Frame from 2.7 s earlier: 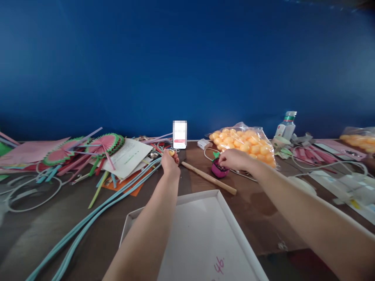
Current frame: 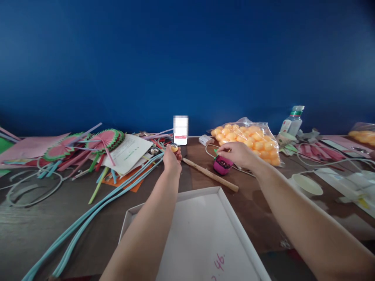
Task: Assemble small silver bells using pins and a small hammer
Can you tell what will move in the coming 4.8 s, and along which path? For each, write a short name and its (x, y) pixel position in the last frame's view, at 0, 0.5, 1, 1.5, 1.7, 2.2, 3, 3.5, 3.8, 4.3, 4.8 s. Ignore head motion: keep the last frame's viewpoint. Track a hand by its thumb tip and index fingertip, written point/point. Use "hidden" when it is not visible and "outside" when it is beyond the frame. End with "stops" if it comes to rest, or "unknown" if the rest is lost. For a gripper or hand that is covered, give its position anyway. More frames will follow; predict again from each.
small silver bell with tan tab on light blue cord: (175, 148) (175, 148) (175, 149) (174, 148) (175, 149) (176, 148) (178, 147) (182, 145) stops
left hand: (169, 144)/(174, 146) (169, 144)/(174, 146) (169, 145)/(175, 146) (168, 145)/(173, 146) (169, 145)/(174, 146) (169, 145)/(175, 146) (171, 145)/(178, 145) (177, 143)/(180, 145) (180, 143)/(182, 144) stops
right hand: (218, 154)/(216, 155) (209, 165)/(208, 168) (198, 154)/(197, 156) (183, 150)/(183, 149) (184, 150)/(183, 148) (184, 147)/(184, 146) (186, 145)/(186, 146) (187, 145)/(187, 145) stops

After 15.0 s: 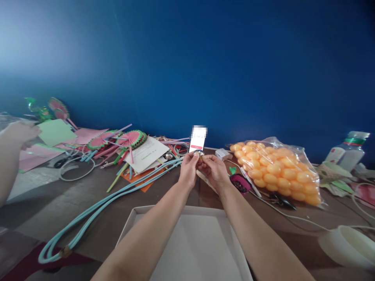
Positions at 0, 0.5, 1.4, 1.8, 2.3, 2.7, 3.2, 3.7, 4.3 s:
small wooden-handled hammer: (203, 177) (203, 177) (203, 177) (203, 177) (203, 177) (203, 177) (218, 185) (210, 168) (205, 169)
small silver bell with tan tab on light blue cord: (199, 155) (199, 155) (199, 155) (199, 155) (199, 155) (190, 153) (182, 154) stops
right hand: (202, 156)/(205, 159) (202, 156)/(206, 159) (202, 155)/(205, 157) (205, 153)/(205, 158) (204, 154)/(204, 159) (201, 156)/(202, 158) (205, 176)/(206, 174) (203, 162)/(202, 158) (199, 162)/(196, 158)

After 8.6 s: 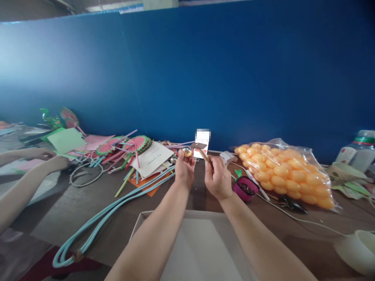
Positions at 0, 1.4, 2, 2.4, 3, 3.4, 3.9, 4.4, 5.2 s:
small wooden-handled hammer: (213, 168) (213, 169) (212, 169) (212, 169) (212, 170) (211, 172) (221, 182) (223, 186) (217, 193)
small silver bell with tan tab on light blue cord: (187, 153) (187, 152) (186, 152) (185, 153) (186, 154) (185, 156) (181, 158) (184, 158) (188, 160)
left hand: (181, 150)/(187, 151) (183, 149)/(184, 150) (181, 151)/(184, 151) (181, 151)/(183, 151) (181, 152)/(184, 152) (182, 153)/(183, 153) (177, 155)/(179, 156) (181, 154)/(182, 156) (184, 155)/(186, 156)
right hand: (208, 163)/(206, 158) (206, 164)/(204, 159) (205, 164)/(203, 159) (206, 164)/(204, 159) (206, 164)/(204, 159) (204, 165)/(202, 162) (208, 170)/(210, 169) (207, 175)/(208, 173) (206, 163)/(204, 161)

